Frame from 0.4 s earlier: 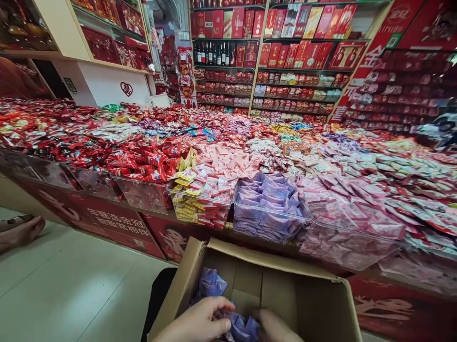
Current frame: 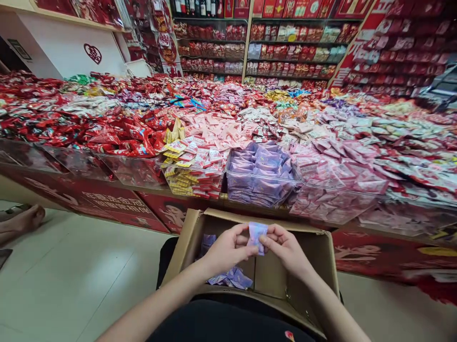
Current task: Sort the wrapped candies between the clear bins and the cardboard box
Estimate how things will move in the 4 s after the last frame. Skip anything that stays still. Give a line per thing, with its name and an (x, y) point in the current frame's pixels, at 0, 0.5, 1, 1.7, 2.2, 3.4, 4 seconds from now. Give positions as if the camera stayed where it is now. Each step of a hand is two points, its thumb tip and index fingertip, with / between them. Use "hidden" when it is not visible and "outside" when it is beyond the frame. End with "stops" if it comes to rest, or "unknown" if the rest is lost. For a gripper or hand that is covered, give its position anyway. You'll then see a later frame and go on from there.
purple wrapped candy: (258, 237) (254, 237) (256, 223) (251, 225) (249, 222) (268, 150) (261, 153)
left hand: (258, 249)/(259, 232) (252, 237)/(254, 235) (258, 236)/(261, 224) (249, 229)/(256, 209) (252, 213)/(250, 201) (204, 209)/(209, 203) (225, 198)/(237, 190)
right hand: (260, 239)/(263, 238) (264, 240)/(262, 237) (256, 230)/(260, 207) (256, 222)/(255, 214) (261, 217)/(265, 211) (271, 149)/(267, 151) (260, 150)/(257, 151)

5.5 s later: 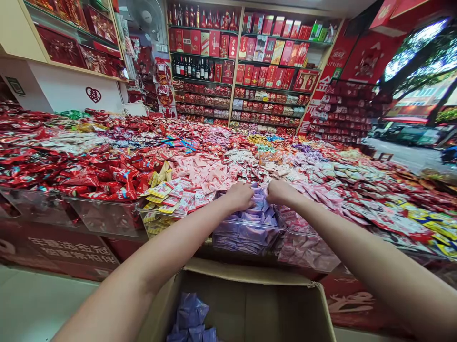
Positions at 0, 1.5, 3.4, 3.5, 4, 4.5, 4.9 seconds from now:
purple wrapped candy: hidden hidden hidden hidden (236, 325) (258, 273) (247, 285)
purple wrapped candy: hidden hidden hidden hidden (221, 332) (218, 294) (218, 294)
left hand: (254, 205)/(250, 200) (247, 206)/(254, 194) outside outside outside/(222, 305) (233, 281)/(221, 281) (239, 285)/(236, 293)
right hand: (271, 198)/(270, 196) (266, 203)/(266, 203) outside outside outside/(229, 328) (265, 266)/(259, 260) (252, 279)/(252, 275)

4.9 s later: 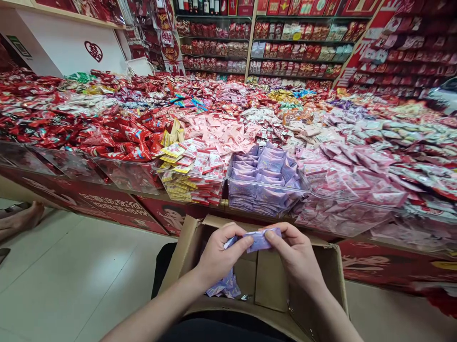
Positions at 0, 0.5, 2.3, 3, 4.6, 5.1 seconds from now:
purple wrapped candy: (263, 238) (257, 235) (270, 155) (273, 153) stops
purple wrapped candy: (233, 243) (225, 239) (215, 259) (244, 216) (272, 161) (272, 161)
left hand: (254, 238)/(250, 244) (244, 236)/(243, 238) (215, 232)/(226, 232) (240, 204)/(246, 198) (219, 281)/(223, 278) (217, 281)/(218, 279)
right hand: (267, 233)/(267, 230) (260, 241)/(260, 230) (276, 161)/(277, 163) (255, 218)/(252, 220) (268, 204)/(262, 205) unknown

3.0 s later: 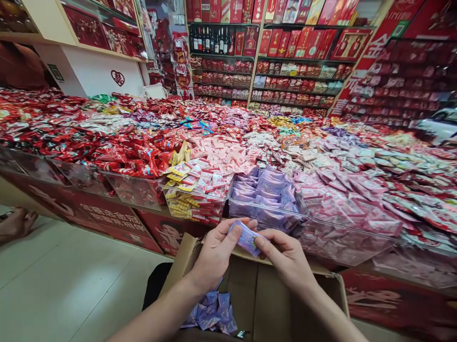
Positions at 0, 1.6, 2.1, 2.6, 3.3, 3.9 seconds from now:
purple wrapped candy: (246, 238) (273, 184) stops
purple wrapped candy: hidden hidden hidden (227, 307) (256, 250) (262, 237)
left hand: (242, 227)/(248, 220) (215, 311)/(221, 308) (214, 311)/(214, 309) (211, 302)/(215, 302) (257, 250)/(252, 239) (265, 245)/(265, 222)
right hand: (257, 241)/(253, 243) (269, 227)/(264, 227) unknown

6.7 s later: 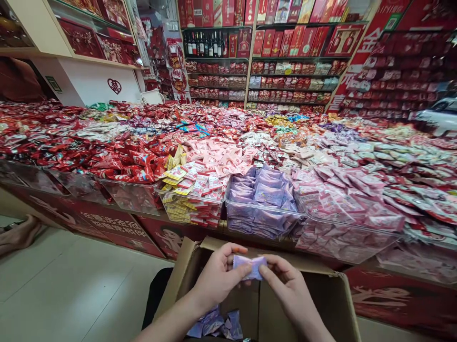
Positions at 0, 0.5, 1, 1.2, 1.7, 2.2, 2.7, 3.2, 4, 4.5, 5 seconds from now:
purple wrapped candy: (249, 267) (265, 191) (270, 191) (272, 191) (271, 189) (270, 186) (270, 186) (270, 186) hidden hidden hidden
purple wrapped candy: hidden hidden hidden hidden hidden (242, 306) (269, 246) (270, 248) (275, 188) (268, 201) (271, 195)
left hand: (253, 266)/(248, 254) (260, 196)/(260, 185) (265, 195)/(263, 191) (265, 191)/(263, 189) (265, 193)/(262, 187) (260, 180)/(263, 176) (271, 256)/(268, 248) (262, 249)/(257, 233) (263, 186)/(266, 182) (263, 202)/(264, 190) (264, 200)/(262, 191)
right hand: (263, 267)/(259, 267) (281, 196)/(277, 189) (281, 197)/(280, 198) (282, 192)/(281, 195) unknown

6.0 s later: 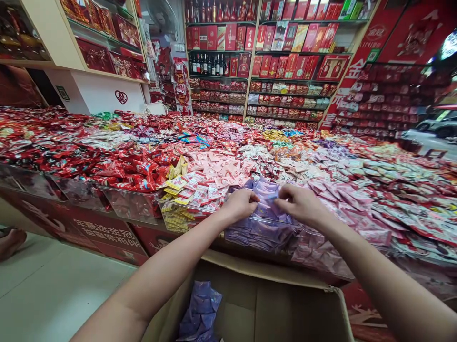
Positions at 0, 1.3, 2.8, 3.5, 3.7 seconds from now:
purple wrapped candy: hidden hidden hidden (267, 298) (271, 260)
left hand: (257, 205)/(259, 203) (253, 203)/(259, 203) (266, 209)/(263, 195) (265, 239)/(271, 223) (279, 273)/(272, 247)

